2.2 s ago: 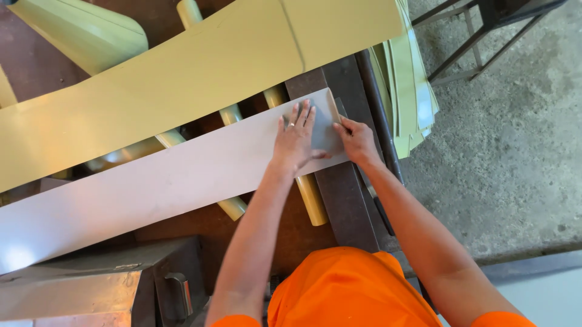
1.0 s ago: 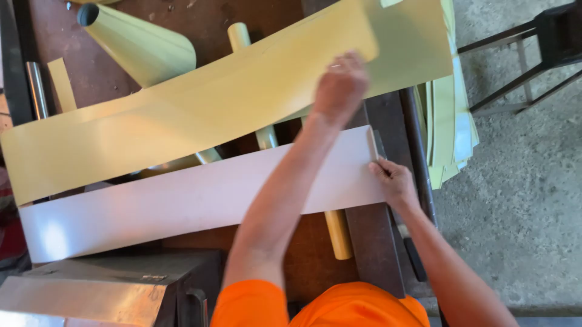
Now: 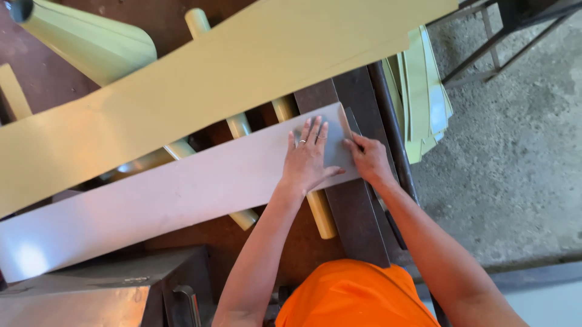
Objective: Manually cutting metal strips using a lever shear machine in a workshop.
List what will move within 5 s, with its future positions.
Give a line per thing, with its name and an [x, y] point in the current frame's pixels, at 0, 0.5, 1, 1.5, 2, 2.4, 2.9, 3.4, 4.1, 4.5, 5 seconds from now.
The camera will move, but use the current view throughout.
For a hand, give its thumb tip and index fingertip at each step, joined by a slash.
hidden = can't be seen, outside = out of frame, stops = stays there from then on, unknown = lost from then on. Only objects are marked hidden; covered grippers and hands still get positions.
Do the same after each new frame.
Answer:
metal strip, white on one side and yellow on the other: [177, 195] [189, 189] [196, 193] [198, 192] [195, 192] [197, 189] [191, 191] [195, 190] [194, 190] [189, 190] [195, 188]
flat steel striking bar with black handle: [382, 205] [372, 173] [374, 202] [401, 174] [377, 178] [376, 129] [370, 120] [374, 123] [381, 161] [373, 165] [373, 186]
left hand: [339, 156]/[323, 114] [343, 177]/[327, 117] stops
right hand: [349, 143]/[354, 134] [380, 207]/[392, 210] [400, 229]/[400, 247] [404, 215]/[398, 232] [391, 202]/[393, 221] [364, 167]/[377, 172] [353, 154]/[362, 155] [359, 157]/[369, 161] [383, 211]/[394, 224] [384, 208]/[389, 222] [395, 221]/[396, 244]

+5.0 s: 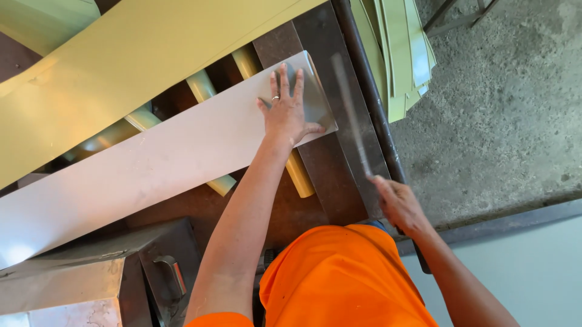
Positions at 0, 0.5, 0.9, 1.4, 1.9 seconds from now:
flat steel striking bar with black handle: [356, 141] [409, 134] [401, 130] [355, 124] [343, 146]
right hand: [382, 177]/[384, 200] [393, 163]/[391, 187] [388, 152]/[388, 177] [375, 160]/[378, 182] [372, 175]/[374, 192]

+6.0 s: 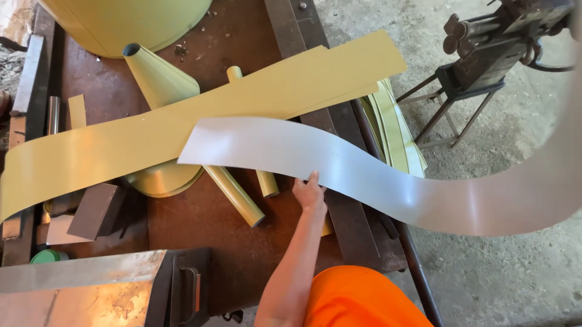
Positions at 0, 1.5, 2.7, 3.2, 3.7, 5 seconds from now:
metal strip, white on one side and yellow on the other: [446, 207] [438, 148] [382, 67] [254, 52] [148, 85] [153, 155]
left hand: [315, 169]/[312, 165] [295, 175]/[301, 156] [290, 126]/[290, 108] [258, 82]/[254, 74] [220, 112]/[218, 106] [254, 176]/[262, 176]
right hand: [535, 133]/[538, 127] [477, 202]/[513, 169] unknown

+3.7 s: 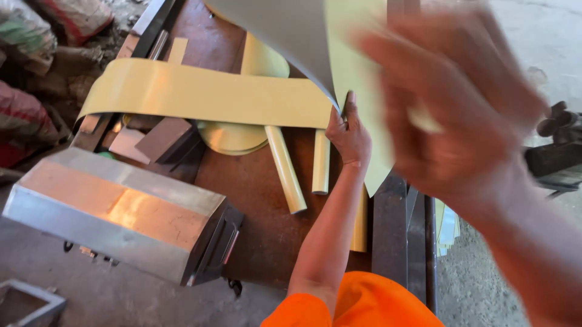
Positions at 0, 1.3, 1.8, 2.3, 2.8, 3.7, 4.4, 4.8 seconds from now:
metal strip, white on one side and yellow on the other: [332, 45] [245, 106] [243, 117] [243, 99] [215, 109] [225, 88] [267, 91] [289, 111]
left hand: [351, 98]/[347, 92] [316, 168]/[317, 172] [312, 172]/[304, 180] [298, 153]/[299, 157] [328, 178]/[318, 184] [291, 166]/[303, 165] [305, 156]/[330, 142] [315, 149]/[327, 143]
right hand: [439, 74]/[429, 48] [436, 174]/[438, 179] [431, 181]/[429, 184] [417, 174]/[415, 178] [361, 175]/[365, 182] [359, 176]/[355, 160] [434, 156]/[429, 155] [452, 187]/[445, 182]

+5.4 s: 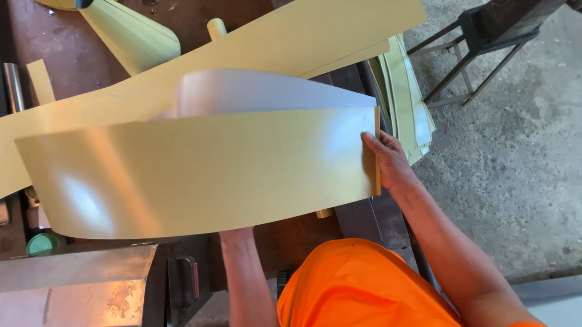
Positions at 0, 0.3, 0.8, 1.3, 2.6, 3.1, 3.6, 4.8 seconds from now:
metal strip, white on one side and yellow on the other: [164, 177] [158, 190] [167, 189] [158, 176] [166, 189] [173, 184] [178, 180] [185, 178]
left hand: [244, 173]/[250, 162] [253, 181]/[254, 172] [282, 190]/[278, 181] [226, 186]/[229, 183] [332, 154]/[313, 108] [330, 150]/[313, 106] [330, 154]/[313, 105] [333, 156]/[314, 100]
right hand: [370, 134]/[363, 133] [355, 129]/[349, 131] [360, 115]/[356, 117] [357, 124]/[353, 130] [341, 124]/[352, 112] [342, 119]/[341, 122] [340, 120]/[340, 124] [340, 131]/[342, 131]

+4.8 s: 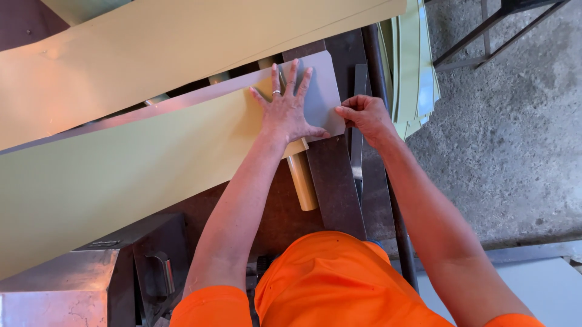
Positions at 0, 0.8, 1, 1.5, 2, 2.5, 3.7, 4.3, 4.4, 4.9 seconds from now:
flat steel striking bar with black handle: [356, 150] [356, 150] [356, 150] [359, 147] [380, 124] [371, 125] [361, 146] [339, 144] [374, 149] [349, 157]
right hand: [338, 108]/[340, 108] [340, 109]/[342, 108] [340, 108]/[342, 107] [358, 185]/[364, 188] [376, 185]/[382, 198] [376, 177]/[378, 192] [383, 181]/[382, 207] [379, 165]/[376, 194] [379, 163]/[377, 191] [379, 179]/[381, 205]

